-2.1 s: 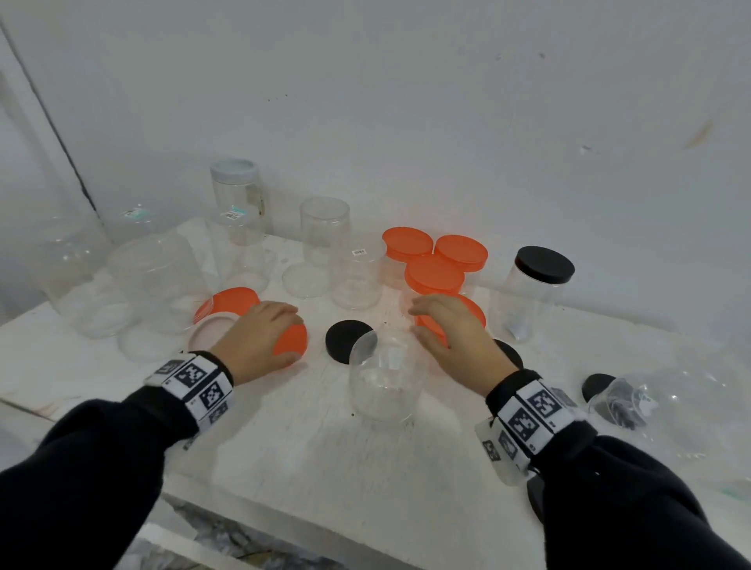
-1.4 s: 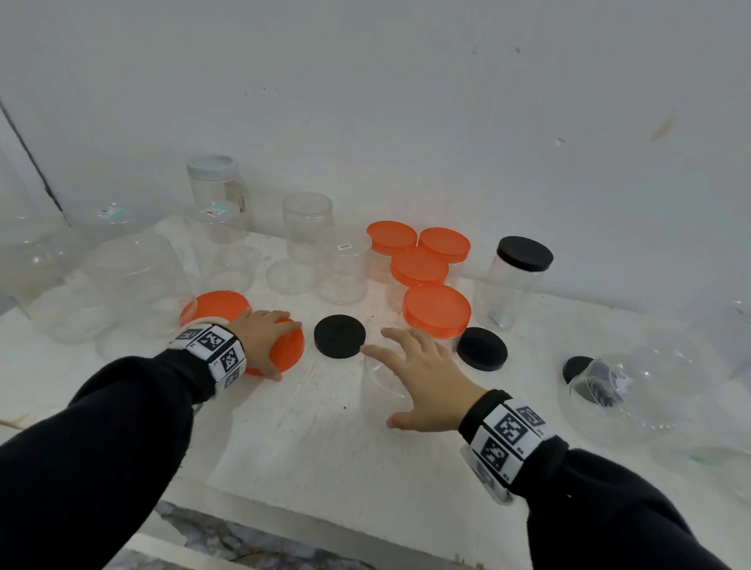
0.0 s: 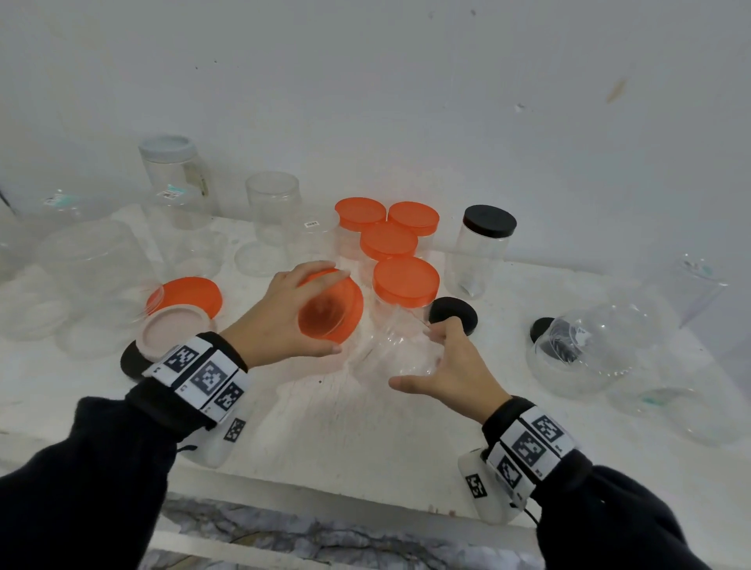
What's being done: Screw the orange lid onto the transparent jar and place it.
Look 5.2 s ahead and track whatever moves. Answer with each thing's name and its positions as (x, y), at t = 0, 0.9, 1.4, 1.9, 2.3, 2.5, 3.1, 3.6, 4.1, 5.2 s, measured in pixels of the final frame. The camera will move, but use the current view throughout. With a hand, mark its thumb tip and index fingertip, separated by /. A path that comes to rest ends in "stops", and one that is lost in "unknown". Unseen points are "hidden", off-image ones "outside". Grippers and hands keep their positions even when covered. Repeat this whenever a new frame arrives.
orange lid: (330, 307) (417, 354) (431, 371) (416, 368) (408, 376) stops
short wide transparent jar: (397, 353) (436, 383) (436, 390) (420, 400) (409, 403) stops
left hand: (342, 349)/(350, 269) (424, 402)/(429, 318) (438, 416)/(444, 341) (396, 420)/(400, 325) (398, 417)/(406, 338) (396, 417)/(404, 344) (397, 415)/(405, 343) (398, 414)/(402, 342) (397, 419)/(403, 343) (404, 421)/(405, 346)
right hand: (389, 379)/(425, 331) (416, 425)/(436, 355) (412, 426)/(433, 355) (420, 418)/(432, 313) (425, 412)/(379, 333) (436, 410)/(369, 344) (434, 416)/(368, 354) (405, 421)/(377, 340) (423, 418)/(374, 341) (402, 427)/(378, 341)

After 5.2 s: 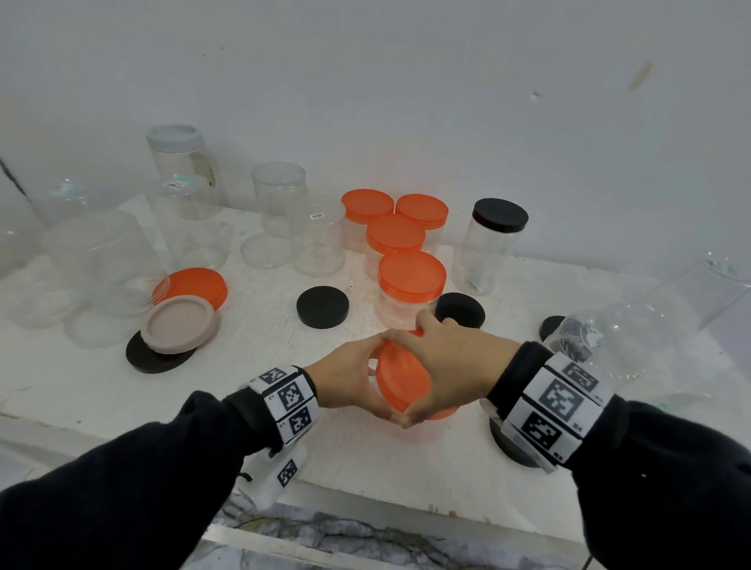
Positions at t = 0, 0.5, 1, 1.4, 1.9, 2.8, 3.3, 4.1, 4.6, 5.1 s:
orange lid: (412, 377) (414, 382) (415, 380) (414, 380) (415, 377) (378, 328) (354, 292) (355, 260) stops
short wide transparent jar: (407, 403) (407, 407) (409, 406) (409, 405) (410, 404) (378, 365) (355, 328) (354, 293) stops
left hand: (405, 419)/(408, 342) (403, 421)/(412, 347) (404, 422)/(413, 345) (404, 421)/(412, 347) (406, 422)/(413, 343) (371, 368)/(360, 307) (350, 322)/(338, 280) (349, 283)/(330, 251) (345, 278)/(330, 254) (436, 319)/(439, 301)
right hand: (401, 426)/(380, 337) (417, 432)/(379, 343) (415, 424)/(374, 349) (419, 418)/(375, 349) (412, 425)/(386, 342) (396, 376)/(392, 345) (377, 320)/(363, 298) (368, 281)/(358, 263) (365, 284)/(361, 254) (510, 318)/(514, 293)

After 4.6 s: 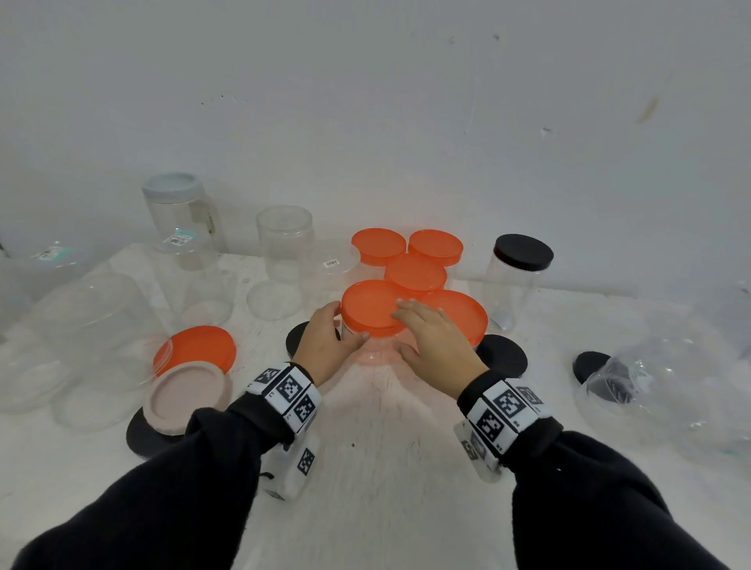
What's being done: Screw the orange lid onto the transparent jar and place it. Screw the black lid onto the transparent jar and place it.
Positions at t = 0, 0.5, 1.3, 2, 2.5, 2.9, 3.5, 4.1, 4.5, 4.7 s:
rounded transparent jar: (624, 395) (638, 396) (663, 398) (501, 428) (528, 434) stops
black lid: (576, 498) (576, 498) (576, 498) (576, 498) (576, 498) (576, 498) (574, 482) (568, 463) (574, 433) (566, 410)
tall transparent jar: (675, 376) (675, 376) (675, 376) (675, 376) (675, 376) (675, 376) (677, 384) (668, 383) (660, 397) (640, 403)
left hand: (370, 331)/(350, 304) (483, 378)/(483, 356) (637, 409)/(607, 358) (449, 428)/(436, 383) (434, 405)/(421, 372) (614, 477)/(599, 429) (595, 525)/(584, 444) (598, 506)/(574, 424) (611, 478)/(577, 395) (601, 452)/(566, 373)
right hand: (395, 338)/(387, 304) (562, 371)/(560, 341) (643, 434)/(645, 362) (493, 440)/(468, 382) (526, 411)/(510, 351) (634, 383)/(632, 341) (656, 391)/(678, 359) (657, 402)/(670, 350) (667, 390)/(678, 355) (648, 405)/(657, 340)

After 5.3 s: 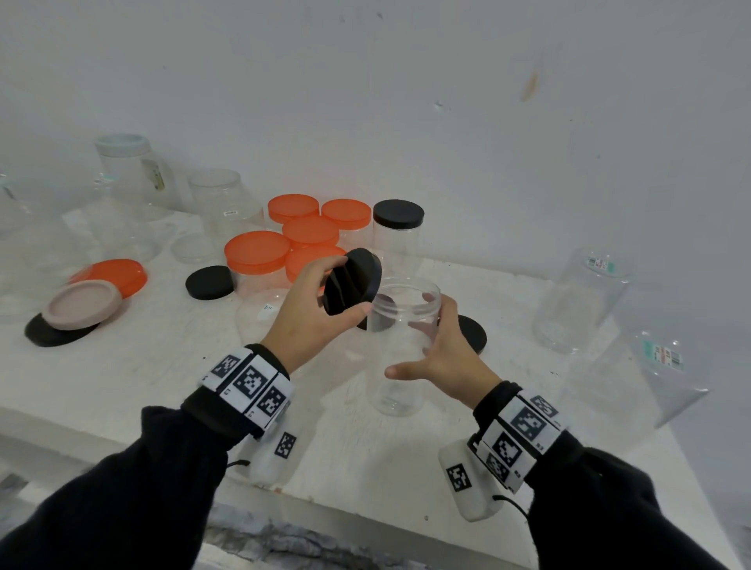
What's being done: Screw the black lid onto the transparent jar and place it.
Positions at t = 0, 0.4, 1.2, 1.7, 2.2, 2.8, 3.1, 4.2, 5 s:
black lid: (352, 282) (356, 277) (387, 296) (386, 298) (381, 298) (381, 299) (381, 301) (377, 306) (384, 310)
tall transparent jar: (402, 347) (401, 355) (386, 354) (385, 353) (380, 355) (376, 356) (377, 356) (376, 362) (382, 367)
left hand: (369, 304)/(350, 257) (371, 298)/(351, 255) (401, 321)/(394, 271) (401, 349)/(371, 258) (407, 343)/(384, 282) (399, 348)/(384, 290) (397, 348)/(386, 290) (396, 351)/(388, 294) (401, 354)/(384, 296)
right hand: (382, 369)/(420, 294) (386, 378)/(414, 312) (373, 366)/(392, 306) (392, 357)/(418, 279) (376, 326)/(357, 260) (396, 332)/(342, 285) (395, 335)/(344, 288) (388, 343)/(340, 292) (362, 334)/(355, 292)

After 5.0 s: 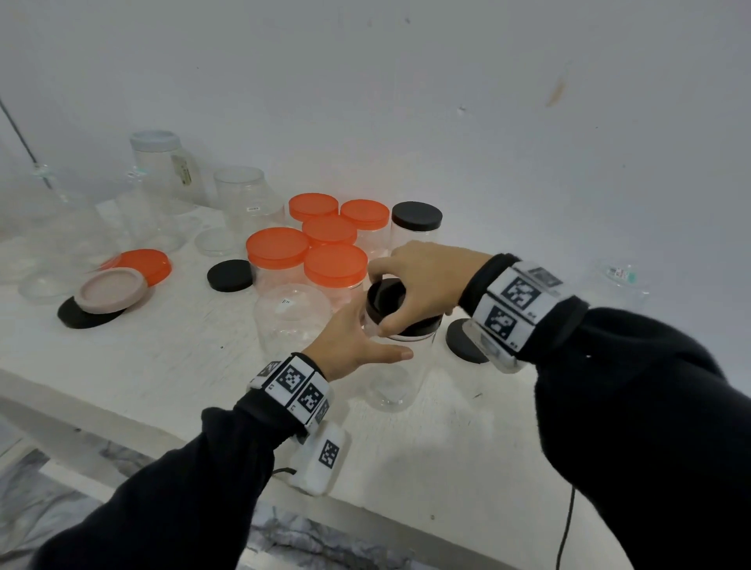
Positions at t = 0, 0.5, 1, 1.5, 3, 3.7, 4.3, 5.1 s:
black lid: (400, 308) (398, 309) (397, 309) (400, 311) (398, 314) (396, 316) (409, 305) (452, 252)
tall transparent jar: (397, 362) (396, 363) (397, 365) (397, 366) (397, 368) (395, 370) (402, 357) (444, 300)
left hand: (415, 353)/(400, 295) (407, 352)/(399, 297) (414, 354)/(406, 299) (412, 355)/(403, 300) (411, 356)/(402, 302) (408, 357)/(402, 302) (374, 337)/(376, 291) (323, 294)/(314, 281)
right hand: (378, 330)/(372, 289) (386, 343)/(364, 288) (401, 345)/(356, 296) (376, 334)/(371, 290) (360, 327)/(376, 292) (375, 339)/(355, 292) (406, 333)/(373, 278) (439, 277)/(447, 237)

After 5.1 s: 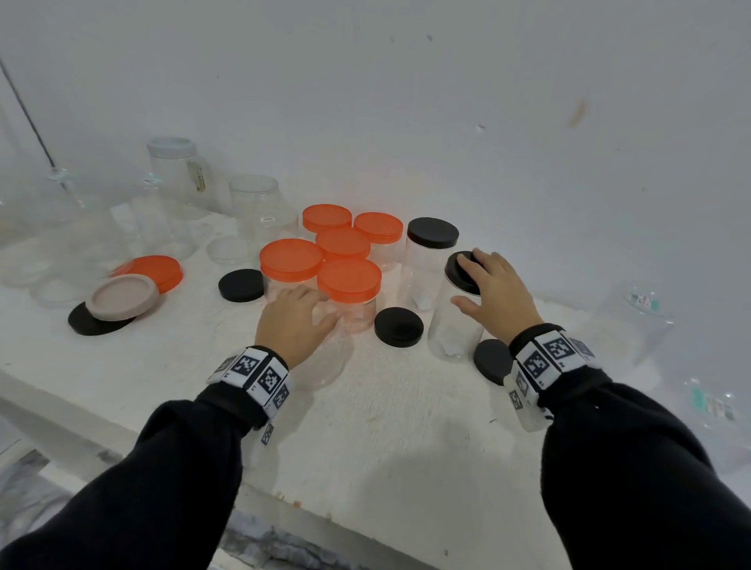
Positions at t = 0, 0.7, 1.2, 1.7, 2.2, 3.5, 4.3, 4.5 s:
black lid: (468, 271) (480, 249) (487, 250) stops
tall transparent jar: (459, 320) (469, 296) (476, 297) stops
black lid: (494, 361) (494, 361) (494, 361) (494, 361) (512, 363) (385, 313) (355, 301) (359, 300)
tall transparent jar: (704, 417) (704, 417) (704, 417) (704, 417) (712, 445) (480, 360) (424, 355) (425, 359)
left hand: (336, 309)/(327, 296) (336, 309)/(326, 300) (328, 310)/(320, 297) (462, 351)/(468, 335) (511, 396)/(526, 354) (397, 341)/(395, 281) (372, 325)/(364, 267) (375, 324)/(369, 265)
right hand: (455, 296)/(463, 255) (465, 270)/(476, 239) (464, 274)/(473, 246) (588, 375)/(600, 344) (649, 443)/(663, 364) (472, 399)/(494, 344) (413, 396)/(436, 350) (410, 403)/(433, 343)

